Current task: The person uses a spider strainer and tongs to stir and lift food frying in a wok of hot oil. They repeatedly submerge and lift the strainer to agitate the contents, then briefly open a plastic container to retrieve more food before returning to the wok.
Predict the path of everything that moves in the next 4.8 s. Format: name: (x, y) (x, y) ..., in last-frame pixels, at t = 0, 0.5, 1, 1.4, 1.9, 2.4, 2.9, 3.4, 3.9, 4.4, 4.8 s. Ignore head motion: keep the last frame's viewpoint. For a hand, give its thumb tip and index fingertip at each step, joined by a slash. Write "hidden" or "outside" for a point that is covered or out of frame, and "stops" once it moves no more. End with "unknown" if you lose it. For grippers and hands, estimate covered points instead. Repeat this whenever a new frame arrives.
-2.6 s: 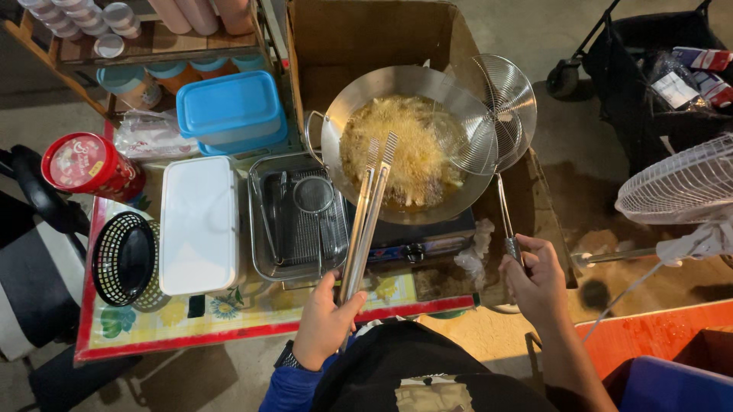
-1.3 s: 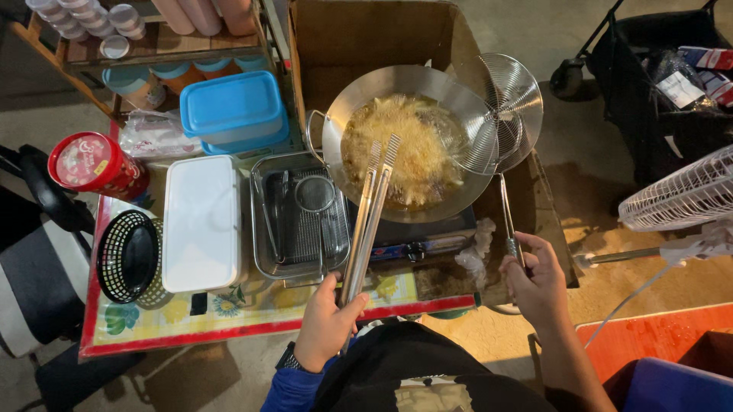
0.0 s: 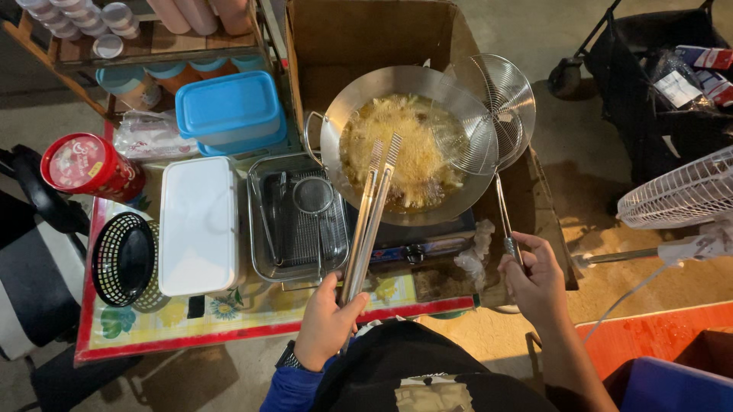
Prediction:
wire spider strainer: (489, 133) (488, 135) (488, 136) (489, 136) (490, 137) (490, 136) (488, 136) (487, 136) (492, 132) (492, 112) (475, 108)
right hand: (507, 260)/(513, 236) (509, 263)/(513, 237) (507, 263)/(512, 238) (508, 264)/(514, 240) (507, 265)/(514, 241) (509, 264)/(515, 239) (508, 264)/(515, 238) (508, 263)/(515, 239) (514, 262)/(520, 239) (526, 224)/(539, 207) (518, 208)/(530, 190)

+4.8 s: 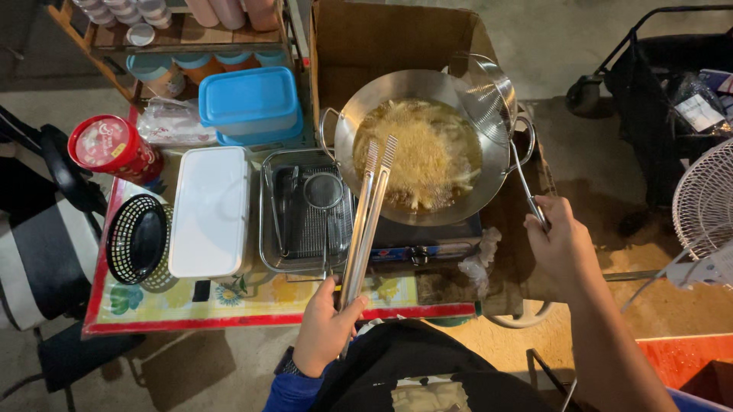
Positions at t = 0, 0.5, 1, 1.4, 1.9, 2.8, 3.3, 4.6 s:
metal tongs: (363, 232) (366, 234) (364, 233) (357, 233) (347, 234) (344, 231) (348, 227) (364, 214)
wire spider strainer: (491, 117) (483, 128) (476, 154) (473, 166) (466, 173) (439, 131) (424, 139) (488, 146)
left hand: (365, 297)/(356, 289) (367, 299)/(357, 290) (359, 299)/(354, 282) (347, 300)/(342, 284) (330, 299)/(327, 283) (345, 304)/(338, 287) (353, 303)/(345, 282) (357, 292)/(351, 270)
right hand: (528, 220)/(541, 202) (529, 224)/(540, 207) (528, 254)/(535, 237) (516, 273)/(524, 256) (516, 286)/(526, 265) (515, 210)/(511, 189) (509, 202)/(499, 184) (582, 255)/(583, 222)

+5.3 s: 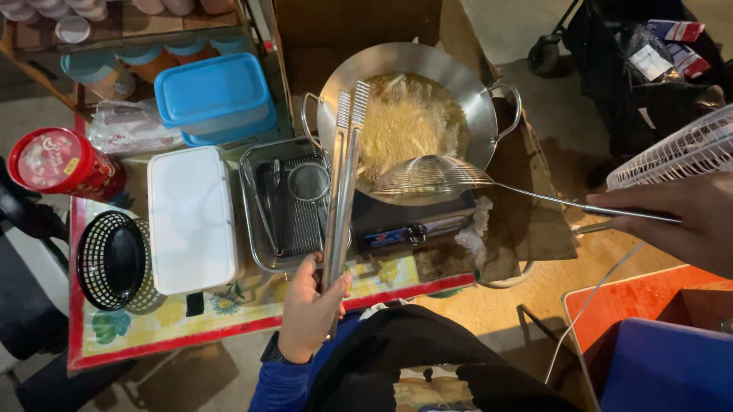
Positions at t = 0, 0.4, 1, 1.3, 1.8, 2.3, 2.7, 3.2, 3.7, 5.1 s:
metal tongs: (340, 197) (341, 200) (340, 203) (337, 197) (338, 200) (345, 210) (338, 209) (333, 202) (333, 204) (364, 229)
wire spider strainer: (458, 181) (442, 178) (412, 158) (404, 148) (455, 103) (446, 75) (427, 87) (417, 120) (449, 73) (418, 164)
left hand: (347, 276)/(337, 257) (349, 278)/(335, 257) (350, 280)/(335, 259) (345, 278)/(335, 258) (347, 278)/(337, 258) (354, 285)/(344, 274) (351, 284)/(343, 272) (348, 283)/(339, 270) (347, 283)/(336, 265) (359, 284)/(355, 265)
right hand: (610, 226)/(599, 201) (581, 223)/(565, 197) (521, 216)/(515, 189) (504, 211)/(504, 189) (558, 190)/(557, 163) (523, 142)/(524, 120) (505, 145)/(502, 123) (509, 158)/(501, 138) (540, 137)/(539, 115) (490, 277)/(494, 254)

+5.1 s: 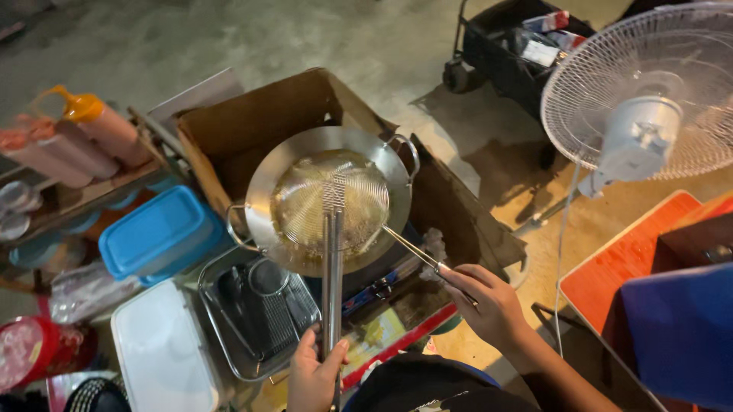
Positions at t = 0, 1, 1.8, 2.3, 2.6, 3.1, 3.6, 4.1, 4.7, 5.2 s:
metal tongs: (332, 286) (335, 283) (337, 284) (337, 283) (336, 284) (333, 283) (332, 286) (333, 296) stops
wire spider strainer: (349, 215) (356, 216) (356, 220) (356, 220) (355, 221) (352, 221) (351, 219) (354, 181) (344, 133) (360, 119)
left hand: (344, 341)/(336, 324) (345, 339)/(338, 323) (348, 342)/(341, 325) (348, 343)/(341, 325) (348, 340)/(341, 326) (346, 343)/(339, 326) (346, 345)/(336, 325) (353, 357)/(340, 339) (369, 364)/(354, 350) (360, 363)/(351, 343)
right hand: (450, 288)/(443, 268) (449, 300)/(442, 279) (449, 302)/(443, 282) (451, 303)/(443, 282) (449, 302)/(442, 281) (447, 300)/(440, 281) (450, 292)/(442, 272) (466, 244)/(458, 225) (465, 190)/(454, 174) (463, 191)/(452, 178)

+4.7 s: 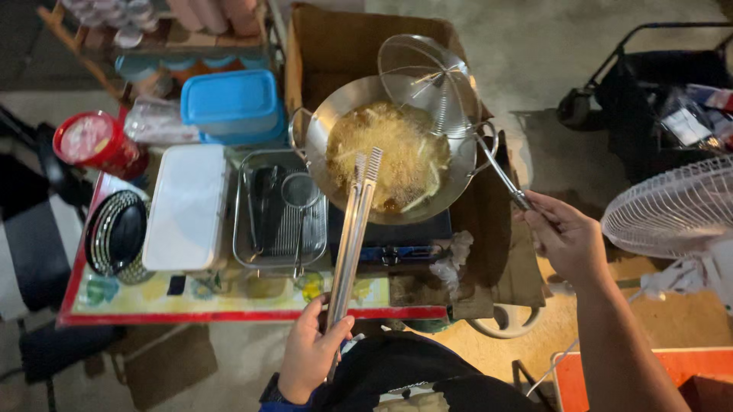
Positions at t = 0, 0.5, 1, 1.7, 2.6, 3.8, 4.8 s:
metal tongs: (350, 250) (353, 245) (332, 231) (321, 227) (312, 233) (323, 228) (331, 226)
wire spider strainer: (442, 101) (465, 95) (458, 114) (457, 133) (439, 160) (452, 115) (438, 129)
left hand: (350, 319)/(343, 301) (343, 313)/(343, 293) (318, 299)/(312, 278) (299, 294)/(294, 270) (285, 296)/(286, 271) (307, 298)/(302, 279) (325, 295)/(315, 274)
right hand: (530, 216)/(528, 196) (526, 217)/(523, 198) (521, 213)/(529, 186) (505, 227)/(517, 203) (485, 269)/(497, 243) (508, 205)/(518, 184) (531, 177)/(522, 159)

